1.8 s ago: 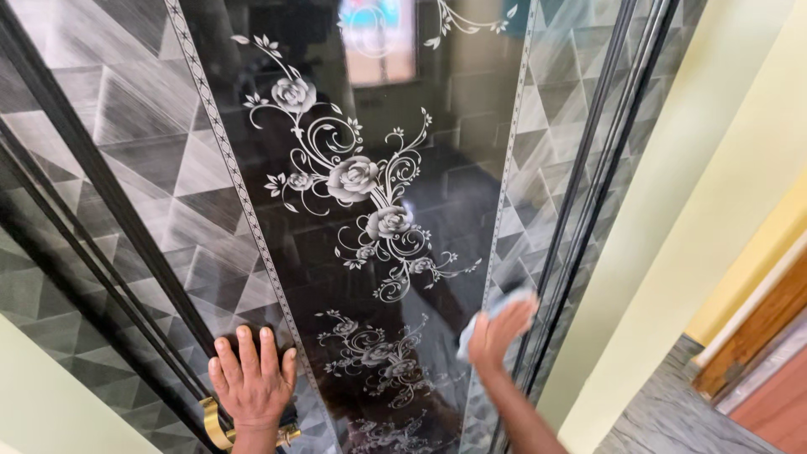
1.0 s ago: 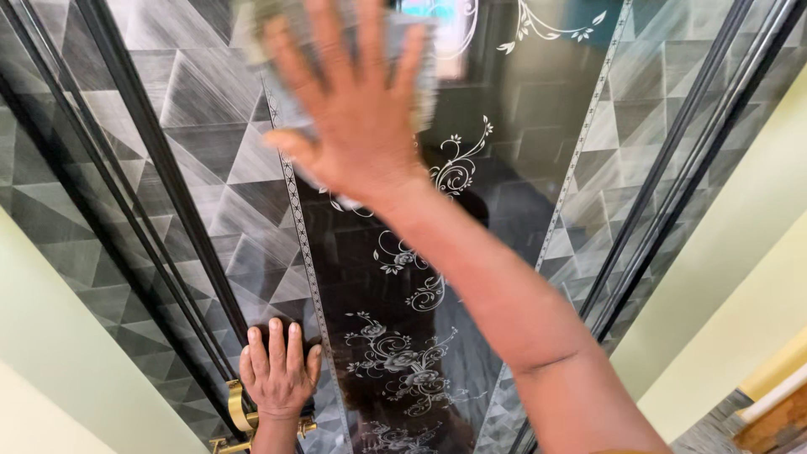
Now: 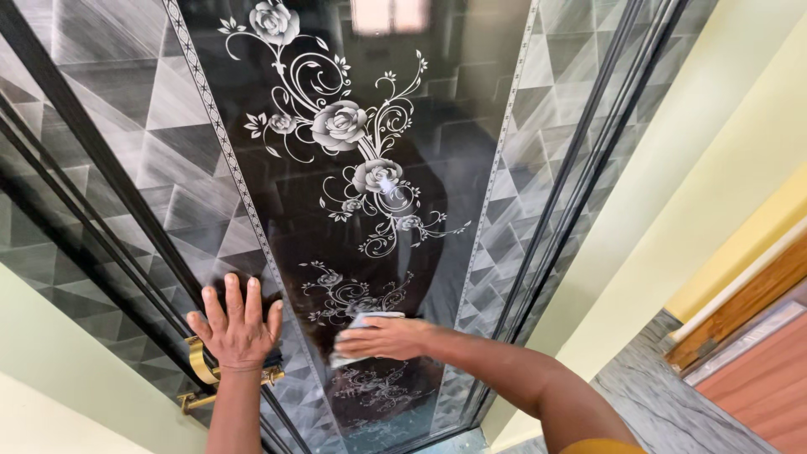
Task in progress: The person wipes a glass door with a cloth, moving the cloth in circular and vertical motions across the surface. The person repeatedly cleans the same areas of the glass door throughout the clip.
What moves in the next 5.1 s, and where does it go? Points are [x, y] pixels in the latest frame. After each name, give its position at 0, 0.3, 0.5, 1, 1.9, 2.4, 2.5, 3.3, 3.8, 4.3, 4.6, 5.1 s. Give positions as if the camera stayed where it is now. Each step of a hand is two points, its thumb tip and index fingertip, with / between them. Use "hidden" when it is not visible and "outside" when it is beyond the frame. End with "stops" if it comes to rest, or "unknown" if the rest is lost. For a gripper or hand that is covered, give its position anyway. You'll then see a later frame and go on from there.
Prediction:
light blue-grey cloth: [367, 338] [372, 275] [371, 179] [425, 35] [404, 335] [441, 293] [456, 240] [469, 204] [459, 310] [443, 315] [442, 225] [383, 64]
left hand: [278, 299]/[252, 278] [276, 297]/[251, 277] [276, 296]/[250, 276] [270, 297]/[247, 279] [294, 316]/[266, 301] [306, 356]/[291, 334] [307, 351]/[294, 328] [419, 307]/[416, 283] [472, 343]/[452, 312] [469, 312]/[447, 296] [475, 214]/[452, 191] [434, 45]/outside
right hand: [375, 351]/[341, 356] [373, 305]/[341, 297] [358, 236]/[327, 197] [375, 26]/outside [382, 361]/[380, 339] [419, 306]/[422, 283] [428, 257]/[433, 227] [437, 213]/[461, 179] [440, 328]/[441, 304] [490, 291]/[495, 268] [484, 273]/[494, 247] [489, 274]/[506, 245]

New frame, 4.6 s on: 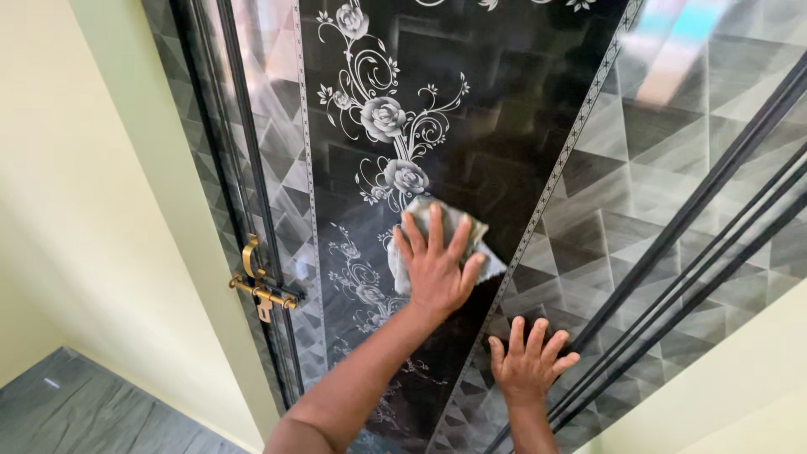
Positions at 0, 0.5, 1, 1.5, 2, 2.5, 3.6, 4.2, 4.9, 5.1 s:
light blue-grey cloth: [440, 247] [383, 51] [386, 274] [365, 334] [359, 82] [289, 130] [329, 268] [358, 75] [399, 336] [390, 354]
left hand: [483, 256]/[466, 219] [444, 48]/outside [425, 293]/[415, 262] [391, 349]/[399, 331] [416, 106]/[398, 41] [331, 130]/[298, 89] [368, 271]/[342, 236] [420, 87]/[383, 20] [431, 357]/[432, 333] [422, 373]/[425, 353]

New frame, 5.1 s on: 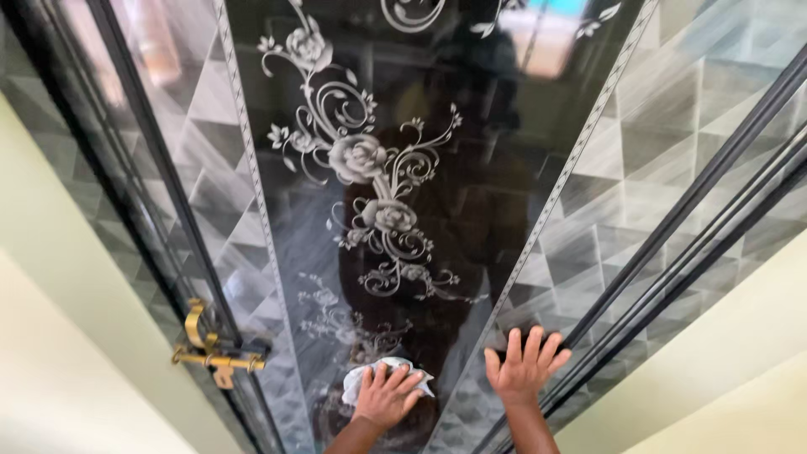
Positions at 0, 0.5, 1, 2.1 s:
light blue-grey cloth: [385, 381] [353, 348] [230, 235] [437, 301]
left hand: [420, 392]/[420, 372] [390, 357]/[384, 333] [276, 228]/[226, 193] [480, 314]/[482, 283]

